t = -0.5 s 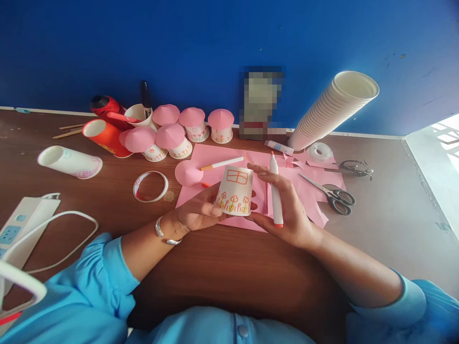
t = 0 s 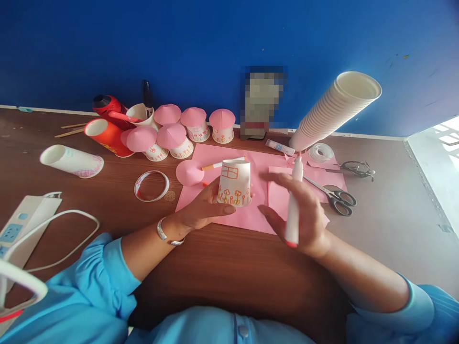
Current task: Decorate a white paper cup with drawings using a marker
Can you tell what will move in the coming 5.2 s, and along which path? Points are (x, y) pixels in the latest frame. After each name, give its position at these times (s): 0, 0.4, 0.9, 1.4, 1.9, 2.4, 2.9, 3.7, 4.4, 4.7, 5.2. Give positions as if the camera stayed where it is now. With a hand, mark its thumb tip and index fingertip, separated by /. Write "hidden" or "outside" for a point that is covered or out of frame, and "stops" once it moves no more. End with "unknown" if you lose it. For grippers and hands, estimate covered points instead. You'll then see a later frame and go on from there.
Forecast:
white marker with red end: (294, 201) (284, 241) (280, 240) (279, 240) (288, 240) (282, 238) (281, 240) (280, 186) (293, 244) (279, 239) (276, 237)
right hand: (261, 208)/(267, 177) (264, 224)/(258, 226) (261, 222)/(256, 225) (259, 221)/(255, 225) (265, 222)/(260, 225) (261, 221)/(257, 224) (261, 223)/(257, 227) (250, 207)/(258, 176) (273, 234)/(257, 212) (261, 223)/(256, 224) (262, 223)/(254, 223)

